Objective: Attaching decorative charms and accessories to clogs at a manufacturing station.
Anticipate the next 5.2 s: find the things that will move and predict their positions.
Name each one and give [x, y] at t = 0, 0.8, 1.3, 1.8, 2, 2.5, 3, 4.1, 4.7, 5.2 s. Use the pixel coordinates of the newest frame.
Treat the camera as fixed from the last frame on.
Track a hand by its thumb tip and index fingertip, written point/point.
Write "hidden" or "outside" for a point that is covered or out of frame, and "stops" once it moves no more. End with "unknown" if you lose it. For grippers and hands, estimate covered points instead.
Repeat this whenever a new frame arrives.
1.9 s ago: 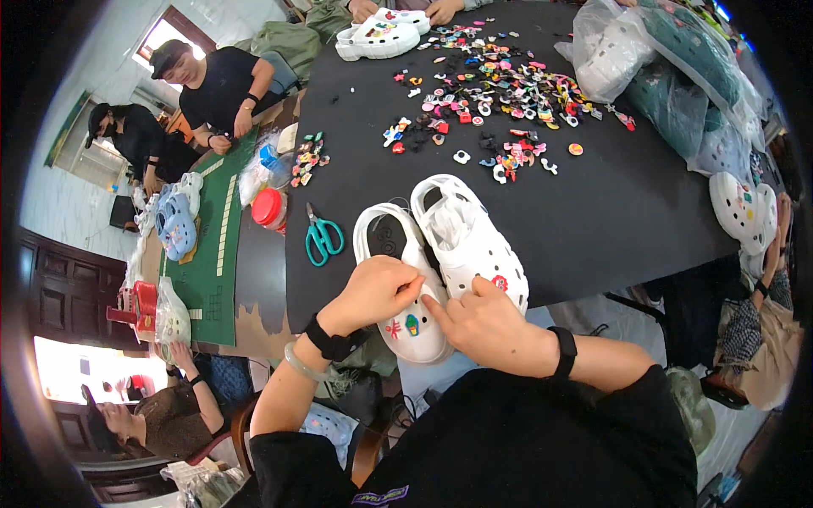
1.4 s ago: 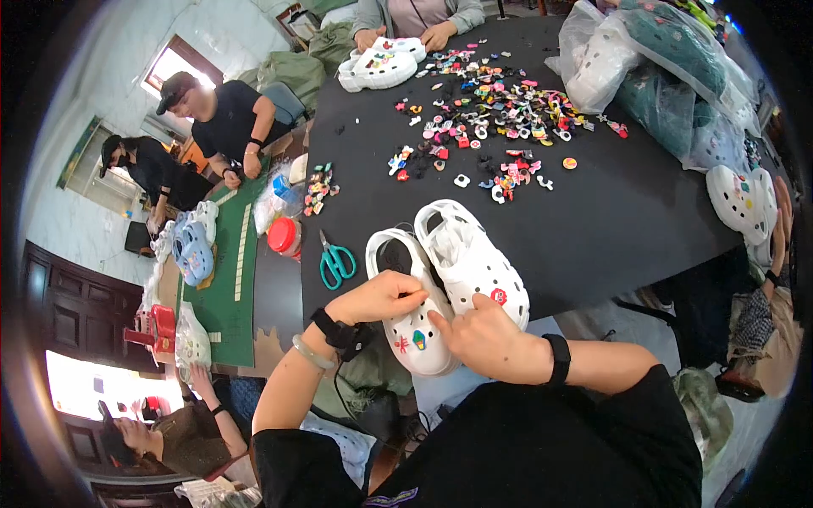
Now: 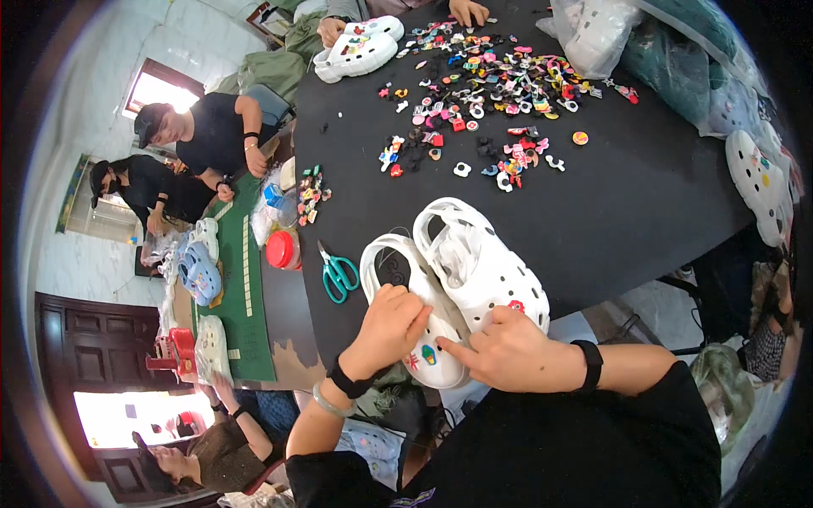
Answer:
orange round letter charm: hidden hidden [476, 363] hidden hidden hidden [513, 346] [509, 265] stops
orange round letter charm: hidden [401, 310] [426, 381] [440, 376] [450, 380] [416, 374] [386, 367] hidden hidden hidden
left hand: [430, 310]/[414, 318] [390, 294]/[395, 303] [403, 369]/[425, 371] [424, 365]/[442, 371] [430, 358]/[449, 360] [461, 380]/[460, 382] [353, 343]/[387, 361] [407, 330]/[399, 341] stops
right hand: [479, 360]/[446, 342] [478, 356]/[446, 341] [479, 375]/[468, 348] [460, 403]/[444, 397] [464, 400]/[443, 398] [468, 395]/[467, 375] [515, 346]/[514, 336] [516, 275]/[517, 266] [512, 275]/[487, 239] [507, 279]/[483, 254]

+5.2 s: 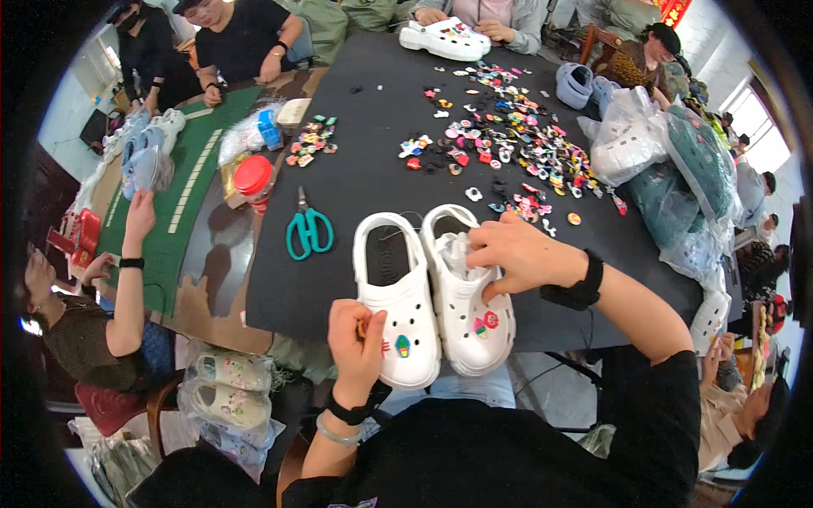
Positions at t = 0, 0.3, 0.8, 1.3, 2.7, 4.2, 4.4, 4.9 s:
purple charm: hidden hidden [354, 331] hidden hidden [354, 289] [358, 285] [369, 275]
left hand: [380, 313]/[369, 320] [389, 313]/[379, 317] [368, 336]/[372, 320] [376, 338]/[385, 322] [371, 330]/[376, 296] [360, 346]/[356, 316] [369, 336]/[359, 310] [357, 335]/[360, 311]
right hand: [489, 302]/[479, 272] [499, 300]/[484, 270] [510, 312]/[514, 269] [518, 305]/[518, 288] [521, 304]/[521, 300] [512, 308]/[510, 303] stops

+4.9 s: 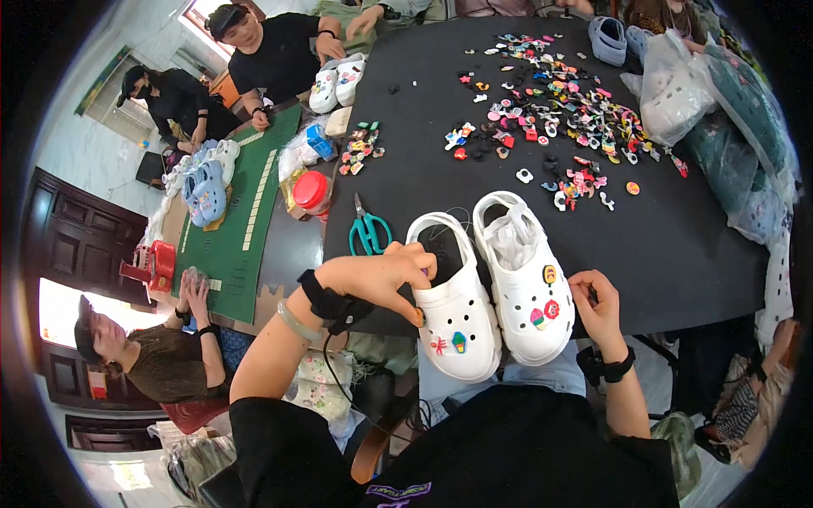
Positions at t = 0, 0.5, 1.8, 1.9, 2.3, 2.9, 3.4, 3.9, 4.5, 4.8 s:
orange round letter charm: [420, 316] [434, 316] [424, 321] [425, 322] [442, 315] [425, 317] stops
purple charm: [424, 271] [421, 273] hidden hidden hidden [392, 308] [421, 332] hidden hidden hidden
left hand: [415, 328]/[419, 306] [427, 331]/[424, 306] [419, 328]/[422, 310] [419, 328]/[422, 310] [437, 321]/[430, 304] [404, 334]/[404, 286] [428, 346]/[421, 316] [463, 317]/[475, 295] [351, 285]/[334, 257] [324, 331]/[322, 305]
right hand: [575, 288]/[573, 284] [575, 289]/[574, 285] [576, 287]/[575, 283] [575, 287]/[574, 282] [578, 286]/[576, 283] [582, 282]/[581, 275] [585, 282]/[583, 277] [582, 287]/[581, 282] [583, 286]/[582, 281] [597, 275]/[595, 269]

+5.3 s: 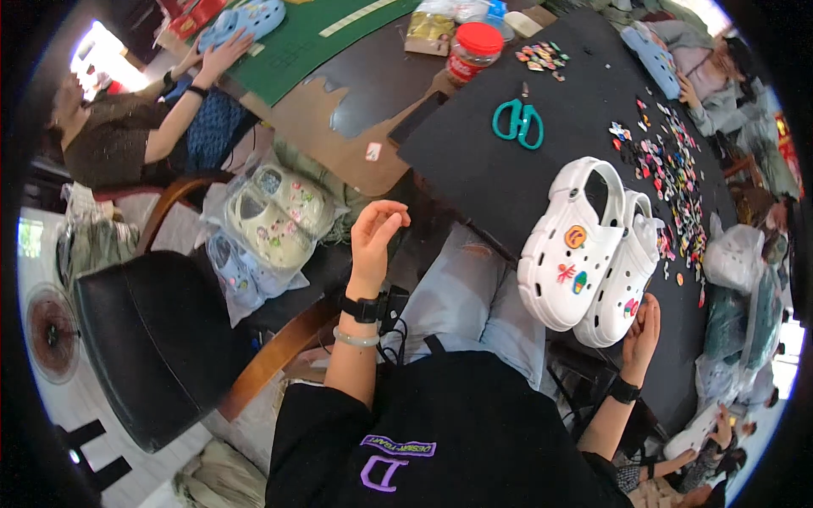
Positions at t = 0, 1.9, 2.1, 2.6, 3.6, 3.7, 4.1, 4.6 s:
left hand: [398, 218]/[403, 209] [481, 297]/[487, 294] [474, 301]/[478, 301] [463, 309]/[466, 298] [391, 337]/[391, 314] [351, 321]/[348, 295] [303, 326]/[296, 310] [299, 332]/[287, 322]
right hand: [651, 305]/[645, 295] [648, 358]/[642, 351] [647, 355]/[641, 349] [646, 354]/[639, 348] [666, 309]/[660, 295] [670, 309]/[662, 295] [675, 314]/[664, 301] [673, 315]/[662, 303]

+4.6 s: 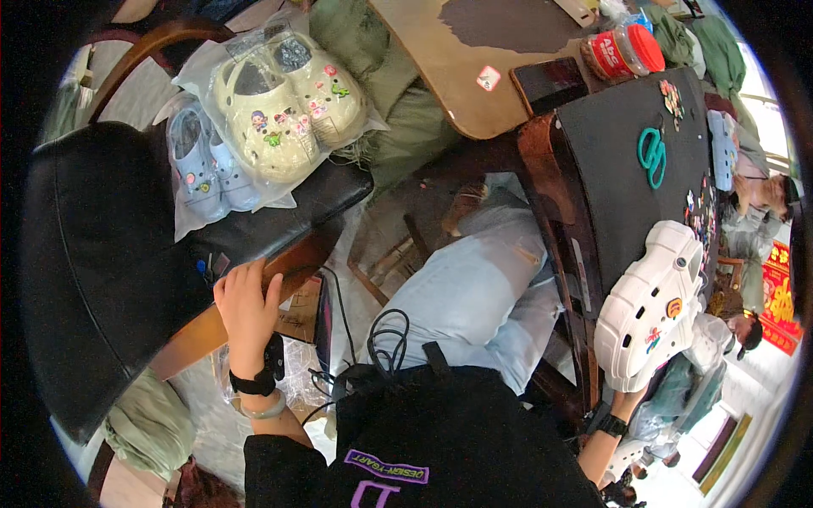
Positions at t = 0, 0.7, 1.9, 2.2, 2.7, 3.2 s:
left hand: [275, 278]/[261, 260] [272, 277]/[259, 261] [270, 282]/[252, 246] [264, 283]/[254, 244] [267, 284]/[255, 243] [277, 291]/[263, 249]
right hand: [651, 368]/[643, 351] [641, 365]/[642, 351] [641, 342]/[644, 327] [643, 345]/[643, 331] [648, 344]/[652, 328] [665, 346]/[665, 331]

